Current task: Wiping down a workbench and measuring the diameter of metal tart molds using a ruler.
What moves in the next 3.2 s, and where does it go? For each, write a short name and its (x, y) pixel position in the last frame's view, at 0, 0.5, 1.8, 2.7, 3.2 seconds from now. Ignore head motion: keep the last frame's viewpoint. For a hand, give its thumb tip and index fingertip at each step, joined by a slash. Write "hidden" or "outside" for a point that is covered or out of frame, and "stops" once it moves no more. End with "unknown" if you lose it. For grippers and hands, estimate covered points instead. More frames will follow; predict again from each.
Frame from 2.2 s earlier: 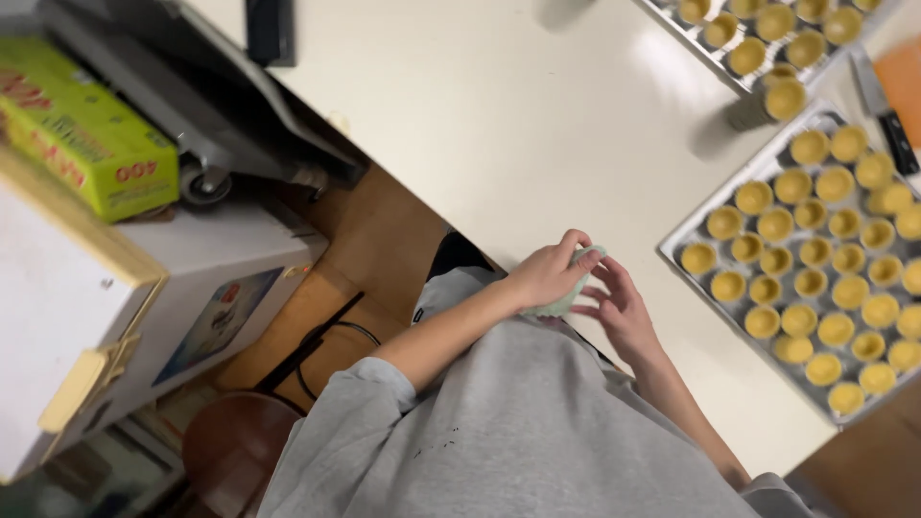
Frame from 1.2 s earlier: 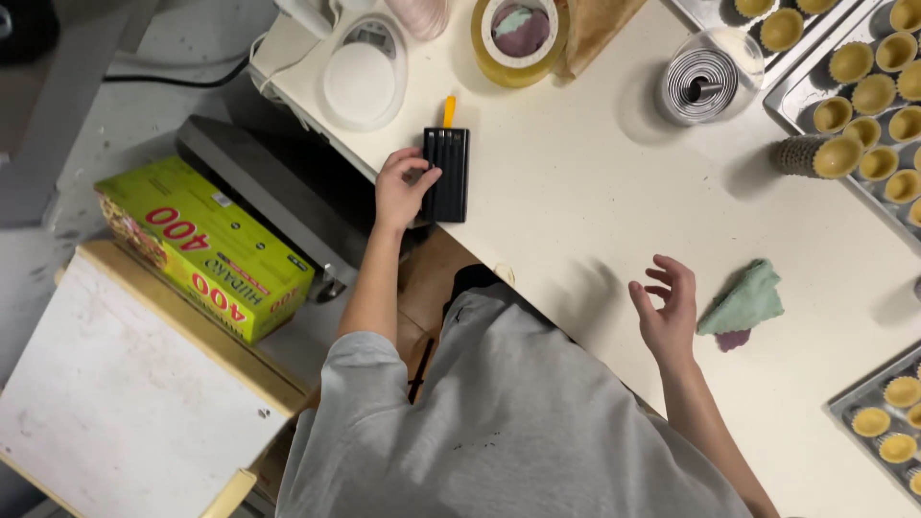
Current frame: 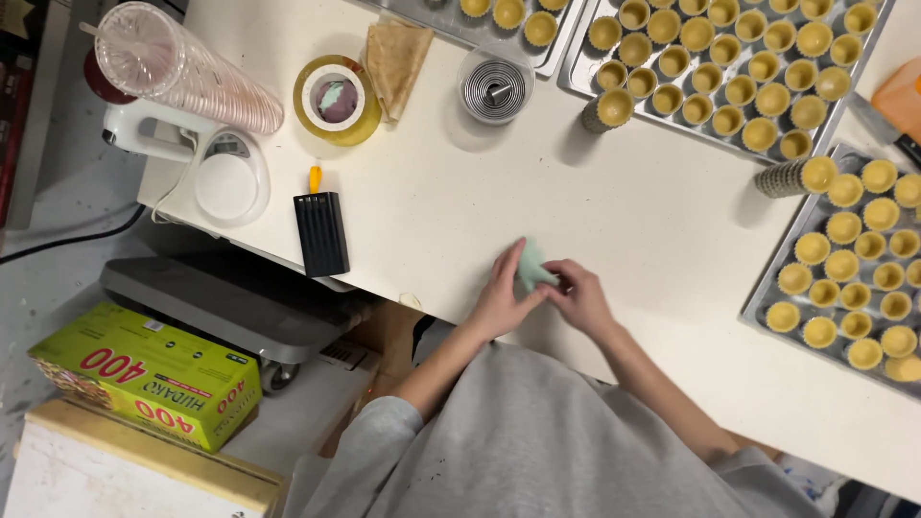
green cleaning cloth: (534, 268) (338, 80) (303, 54) stops
clear tub of nested metal ring cutters: (494, 92) (494, 92) (559, 280) (576, 281) (587, 276)
small metal piping tip: (499, 92) (499, 92) (579, 271) (587, 286) (593, 294)
left hand: (548, 294)/(528, 243) (357, 77)/(335, 68) (537, 290)/(534, 267) (568, 288)/(573, 274) (633, 372)/(644, 369)
right hand: (543, 286)/(546, 268) (613, 276)/(619, 253) (576, 288)/(584, 274) (627, 296)/(626, 280) (687, 422)/(690, 415)

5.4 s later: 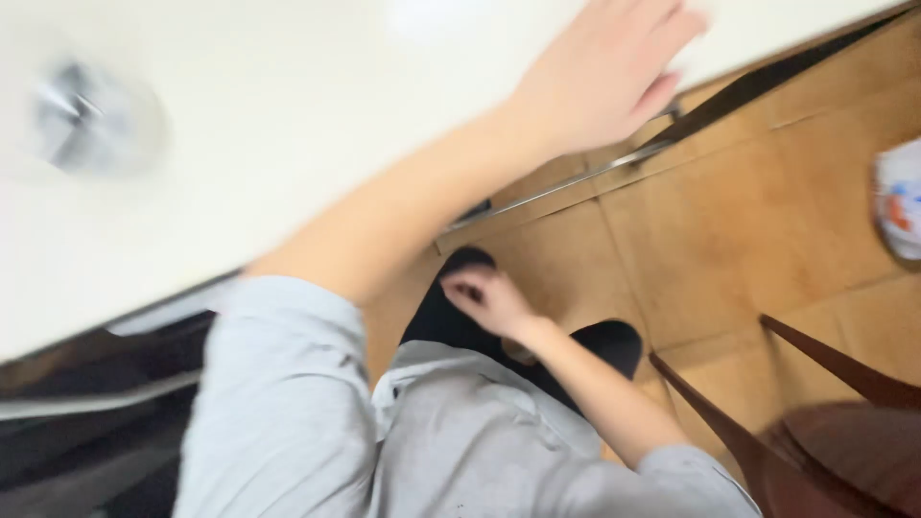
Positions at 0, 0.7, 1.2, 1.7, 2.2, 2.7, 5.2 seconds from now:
clear tub of nested metal ring cutters: (83, 115) (83, 115) (83, 115) (83, 115) (40, 129) outside outside
left hand: (667, 81)/(694, 28) (487, 233)/(473, 149) (495, 221)/(489, 148) (150, 230)/(108, 189) (21, 163)/(22, 138) outside unknown
right hand: (448, 294)/(445, 284) (696, 419)/(692, 405) (734, 210)/(715, 196) (300, 187)/(306, 172) (82, 120)/(116, 73) outside (656, 348)/(662, 328)

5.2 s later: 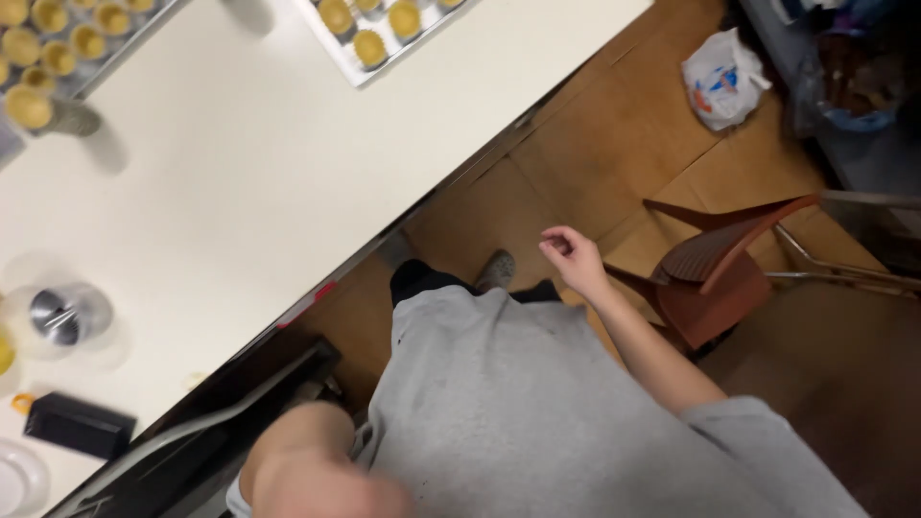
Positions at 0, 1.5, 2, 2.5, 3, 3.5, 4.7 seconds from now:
clear plastic ruler: hidden hidden (537, 176) (472, 305) (292, 272) (203, 225) (189, 234)
small metal piping tip: (58, 321) (58, 321) (58, 321) (58, 321) (58, 321) hidden outside
right hand: (544, 245)/(545, 235) (494, 102)/(494, 85) (530, 169)/(525, 167) (569, 305)/(540, 291) (365, 242)/(356, 241) (232, 246)/(237, 243) (214, 261)/(220, 257)

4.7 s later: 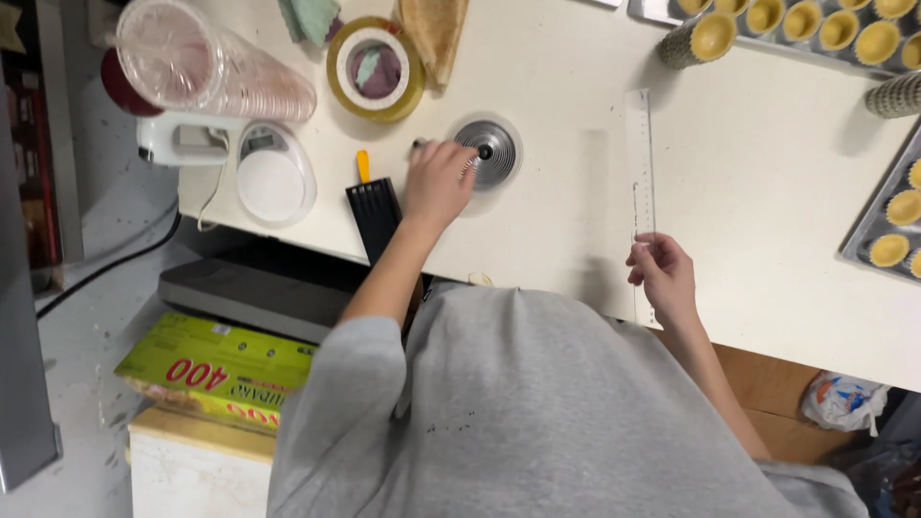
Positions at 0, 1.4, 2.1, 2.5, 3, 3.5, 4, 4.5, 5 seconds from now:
clear plastic ruler: (642, 206) (652, 197) (650, 201) (642, 211) (626, 240) (622, 234) (657, 233) (653, 232) (650, 229)
metal ring cutter: hidden hidden hidden (539, 166) (602, 169) (598, 163) (468, 159) hidden hidden
left hand: (455, 157)/(454, 146) (482, 159)/(491, 147) (477, 144)/(482, 146) (530, 164)/(517, 162) (588, 169)/(594, 140) (585, 165)/(587, 134) (467, 147)/(465, 137) (467, 142)/(466, 138) (464, 145)/(465, 144)
right hand: (637, 246)/(634, 242) (644, 242)/(642, 236) (644, 246)/(642, 241) (644, 281)/(650, 243) (640, 327)/(658, 281) (641, 322)/(658, 276) (656, 292)/(675, 256) stops

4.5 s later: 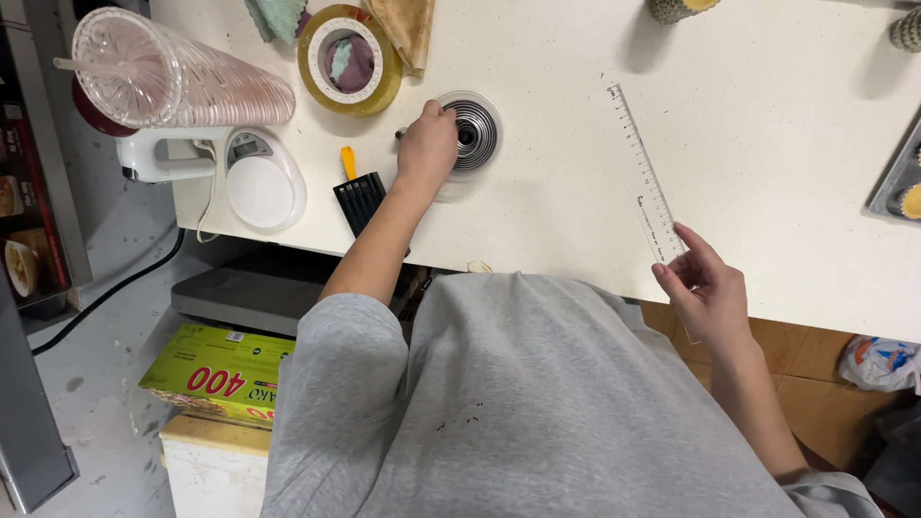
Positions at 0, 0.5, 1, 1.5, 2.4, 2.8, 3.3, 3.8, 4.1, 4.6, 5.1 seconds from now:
left hand: (452, 127)/(451, 123) (450, 131)/(450, 129) (471, 156)/(467, 155) (477, 147)/(471, 142) (444, 146)/(453, 114) (450, 142)/(461, 128) (451, 150)/(455, 147) (452, 156)/(455, 153) (449, 159)/(450, 149) (452, 159)/(465, 123) (455, 155)/(469, 102)

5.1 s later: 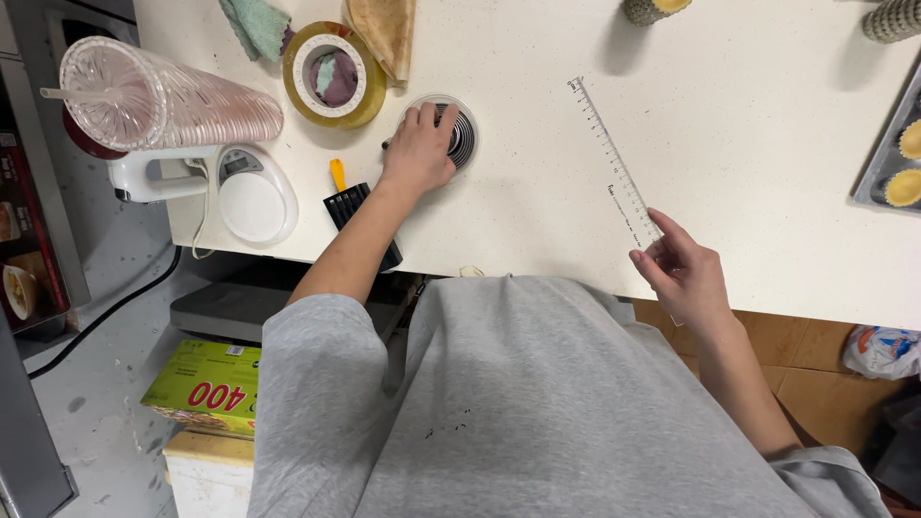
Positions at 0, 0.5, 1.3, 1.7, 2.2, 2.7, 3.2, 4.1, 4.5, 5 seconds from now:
clear plastic ruler: (622, 197) (621, 198) (615, 196) (624, 234) (726, 273) (779, 289) (789, 293) stops
metal ring cutter: hidden hidden (447, 148) (562, 161) (729, 195) (784, 218) (799, 226) stops
left hand: (441, 161)/(452, 109) (438, 157)/(449, 106) (466, 166)/(440, 128) (565, 148)/(575, 159) (711, 162)/(758, 174) (770, 193)/(798, 203) (791, 205)/(809, 212) (783, 203)/(800, 209) stops
right hand: (634, 256)/(648, 214) (634, 257)/(649, 215) (629, 261)/(640, 220) (632, 323)/(651, 277) (726, 358)/(755, 313) (787, 370)/(810, 324) (798, 375)/(822, 331) stops

